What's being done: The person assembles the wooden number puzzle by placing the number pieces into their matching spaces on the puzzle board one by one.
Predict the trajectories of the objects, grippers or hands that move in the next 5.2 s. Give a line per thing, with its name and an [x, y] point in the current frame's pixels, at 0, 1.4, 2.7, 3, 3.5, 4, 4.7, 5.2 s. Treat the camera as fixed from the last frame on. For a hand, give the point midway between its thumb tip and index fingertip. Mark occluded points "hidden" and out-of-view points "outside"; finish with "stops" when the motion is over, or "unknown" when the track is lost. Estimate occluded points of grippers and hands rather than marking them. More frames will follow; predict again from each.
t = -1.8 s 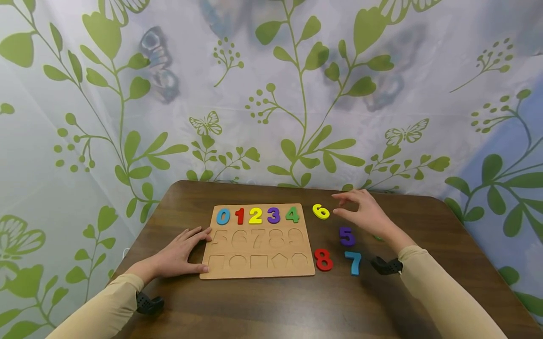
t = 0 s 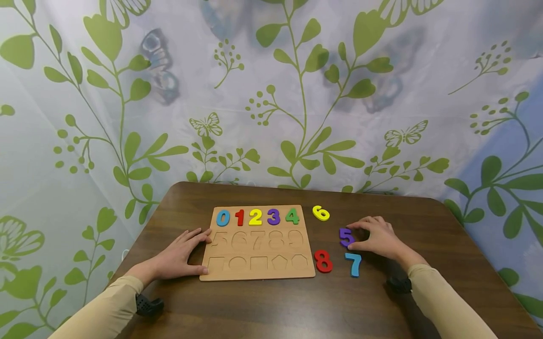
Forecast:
purple wooden number 5: [346, 237] [347, 237] [347, 237] [347, 236] [347, 237] [348, 236] [335, 230] [309, 229]
right hand: [353, 238] [351, 239] [351, 240] [351, 240] [351, 240] [352, 238] [337, 233] [313, 233]

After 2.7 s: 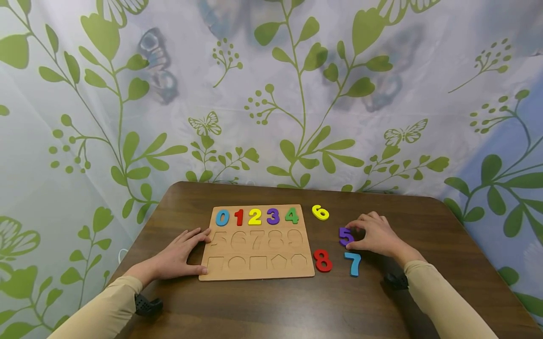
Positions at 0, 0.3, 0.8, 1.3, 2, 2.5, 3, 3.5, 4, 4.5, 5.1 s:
purple wooden number 5: [346, 236] [346, 236] [346, 237] [347, 235] [334, 229] [308, 228] [282, 232] [259, 236] [241, 240] [229, 242] [220, 242]
right hand: [350, 240] [351, 239] [351, 239] [352, 237] [337, 232] [313, 233] [286, 236] [263, 239] [246, 243] [232, 244] [223, 244]

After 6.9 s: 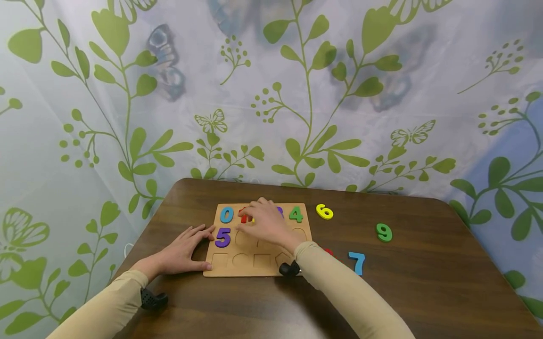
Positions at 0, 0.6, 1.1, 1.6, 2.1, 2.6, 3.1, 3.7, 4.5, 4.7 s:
right hand: [242, 223] [309, 208] [347, 207] [342, 211] [335, 211] [333, 211] [332, 211] [331, 215] stops

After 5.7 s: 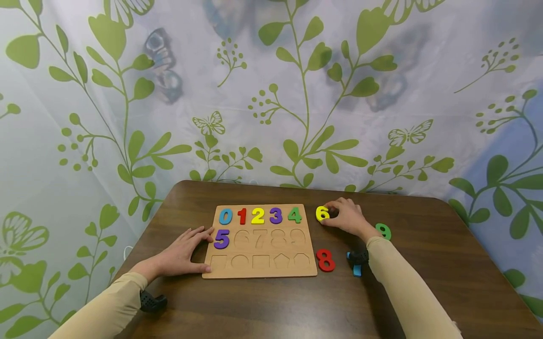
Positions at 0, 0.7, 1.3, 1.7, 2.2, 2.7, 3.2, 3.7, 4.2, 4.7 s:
yellow wooden number 6: [322, 214] [308, 212] [284, 221] [259, 232] [245, 238] stops
right hand: [328, 215] [313, 214] [289, 224] [264, 234] [250, 240] [246, 241] [245, 241] [245, 241] [258, 226] [290, 210]

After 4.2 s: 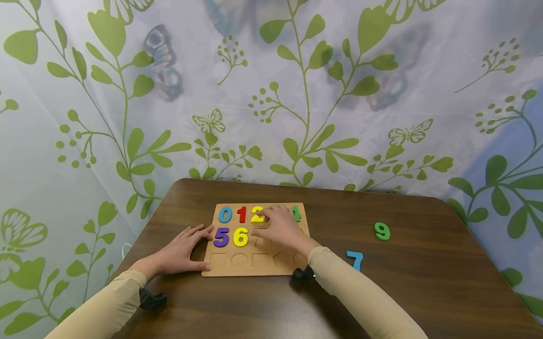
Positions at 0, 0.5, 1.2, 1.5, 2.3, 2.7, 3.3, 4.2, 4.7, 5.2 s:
right hand: [258, 224] [289, 209] [337, 230] [351, 244] [356, 263] stops

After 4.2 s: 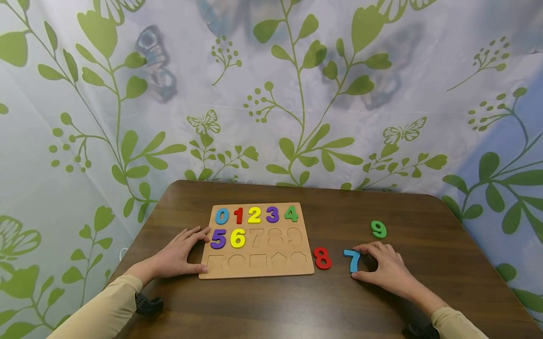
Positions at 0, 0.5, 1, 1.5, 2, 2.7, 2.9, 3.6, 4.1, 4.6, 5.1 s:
light blue wooden number 7: [354, 260] [354, 259] [353, 260] [353, 260] [353, 259] [352, 258] [350, 255] [337, 244] [317, 238] [300, 235] [285, 232]
right hand: [356, 262] [357, 262] [356, 263] [356, 263] [356, 263] [354, 263] [352, 260] [339, 249] [320, 244] [303, 241] [288, 236]

